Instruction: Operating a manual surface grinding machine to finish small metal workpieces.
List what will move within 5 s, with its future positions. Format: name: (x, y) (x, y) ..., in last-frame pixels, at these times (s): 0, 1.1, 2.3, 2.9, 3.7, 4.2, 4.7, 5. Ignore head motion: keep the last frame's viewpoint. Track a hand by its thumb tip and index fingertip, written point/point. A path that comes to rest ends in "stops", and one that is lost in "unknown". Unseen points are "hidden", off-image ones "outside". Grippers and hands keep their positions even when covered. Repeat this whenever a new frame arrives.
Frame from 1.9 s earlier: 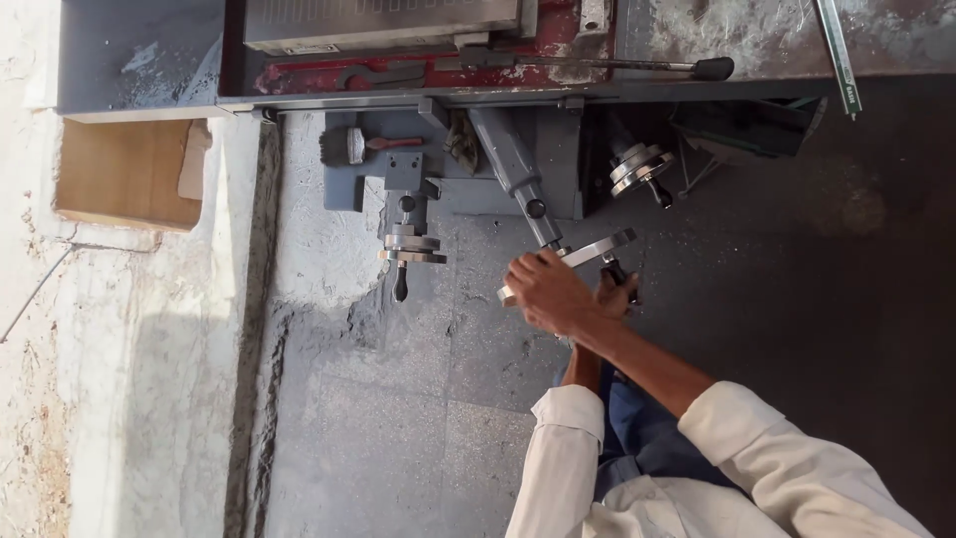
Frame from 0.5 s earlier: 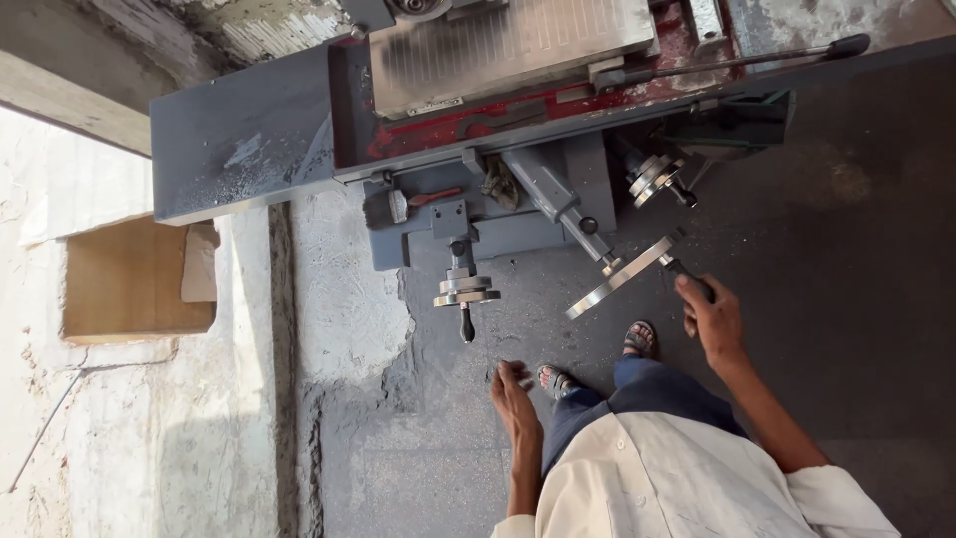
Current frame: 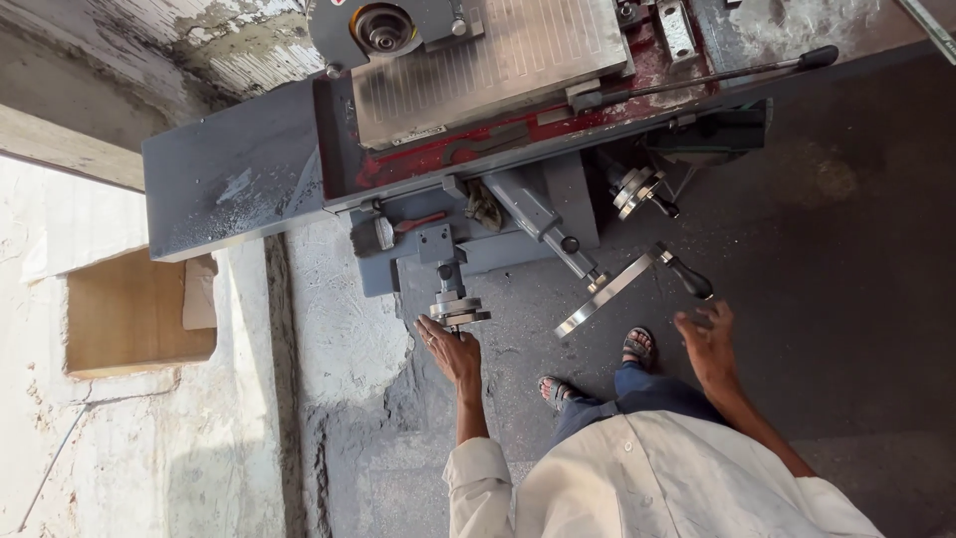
left hand: (463, 338)/(418, 321) (458, 339)/(457, 343) (440, 339)/(445, 333) unknown
right hand: (680, 317)/(714, 299) (696, 233)/(712, 259) (612, 268)/(614, 257) (623, 266)/(623, 255) (628, 262)/(626, 255) (628, 252)/(622, 247) (638, 310)/(663, 268) (659, 277)/(682, 239)

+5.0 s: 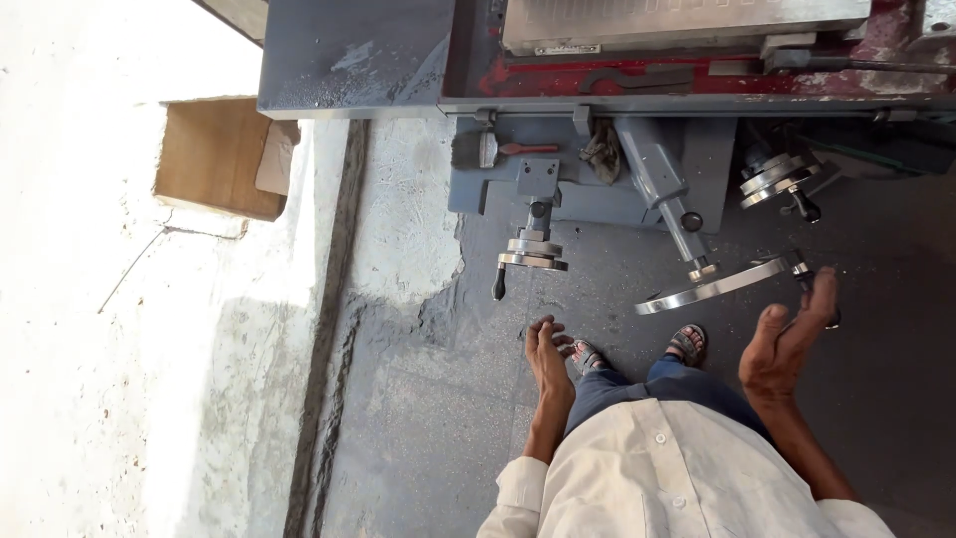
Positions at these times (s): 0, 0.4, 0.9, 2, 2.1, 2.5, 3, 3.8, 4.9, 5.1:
paintbrush with red handle: (496, 149) (496, 149) (475, 149) (563, 160) (544, 164) (452, 133) (461, 137) (432, 131) (430, 196) (421, 177)
left hand: (547, 326)/(552, 318) (518, 230)/(522, 222) (491, 172)/(505, 154) (565, 187)/(565, 176) (553, 190)/(549, 183) (455, 147)/(449, 143) (460, 165)/(453, 165) (423, 155)/(419, 161) (441, 224)/(440, 219) (423, 195)/(424, 187)
right hand: (781, 309)/(826, 273) (831, 191)/(851, 178) (698, 232)/(714, 224) (697, 235)/(703, 222) (690, 239)/(700, 224) (689, 243)/(702, 240) stops

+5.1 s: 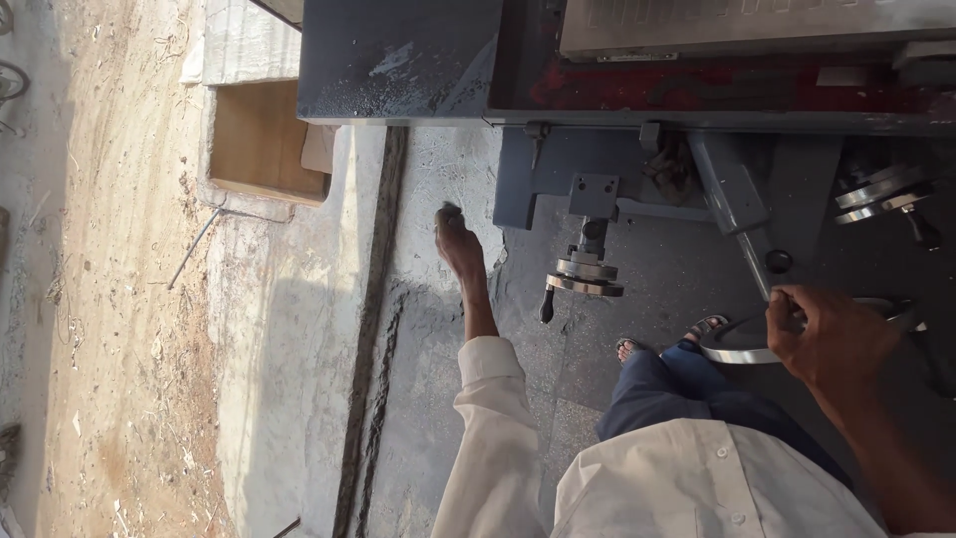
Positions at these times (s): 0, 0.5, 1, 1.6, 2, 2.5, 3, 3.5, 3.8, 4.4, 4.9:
paintbrush with red handle: (450, 221) (440, 167) (446, 261) (480, 202) (536, 223) (595, 250) (584, 233) (656, 248) (610, 218) (554, 222) (481, 284)
left hand: (454, 219)/(455, 211) (415, 182)/(417, 184) (435, 231)/(430, 230) (481, 206)/(478, 202) (537, 218)/(531, 219) (617, 263)/(610, 260) (564, 242)/(557, 238) (646, 242)/(637, 234) (617, 213)/(609, 212) (522, 214)/(517, 216) (475, 271)/(470, 270)

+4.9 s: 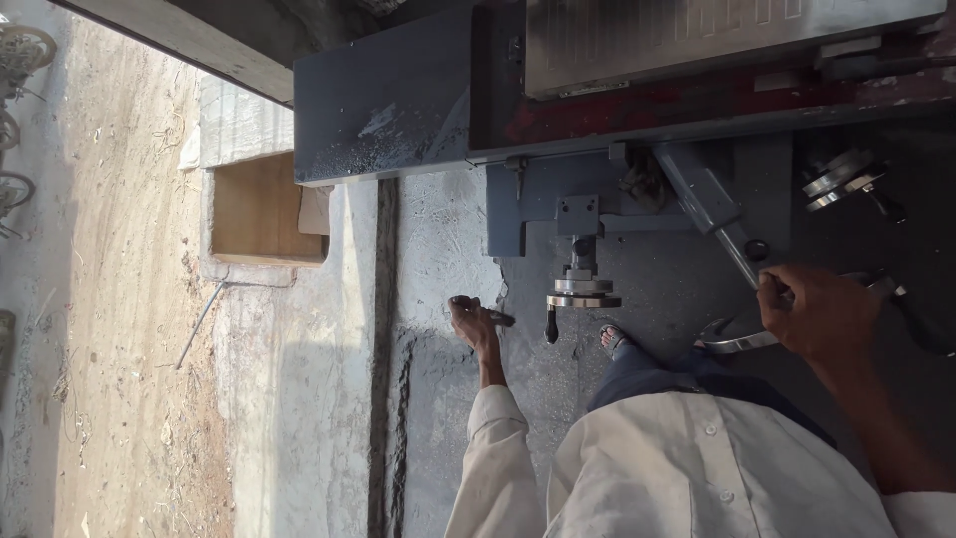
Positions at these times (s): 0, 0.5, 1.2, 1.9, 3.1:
paintbrush with red handle: (482, 311) (468, 218) (520, 176) stops
dirty olive rag: (642, 179) (642, 179) (642, 179) (692, 275) hidden
left hand: (476, 300)/(471, 299) (491, 240)/(502, 227) (582, 191)/(583, 184) (703, 314)/(703, 280) (636, 234)/(626, 197)
right hand: (760, 276)/(768, 276) (767, 278)/(775, 279) (757, 284)/(761, 279) (759, 263)/(749, 248) (614, 177)/(631, 160)

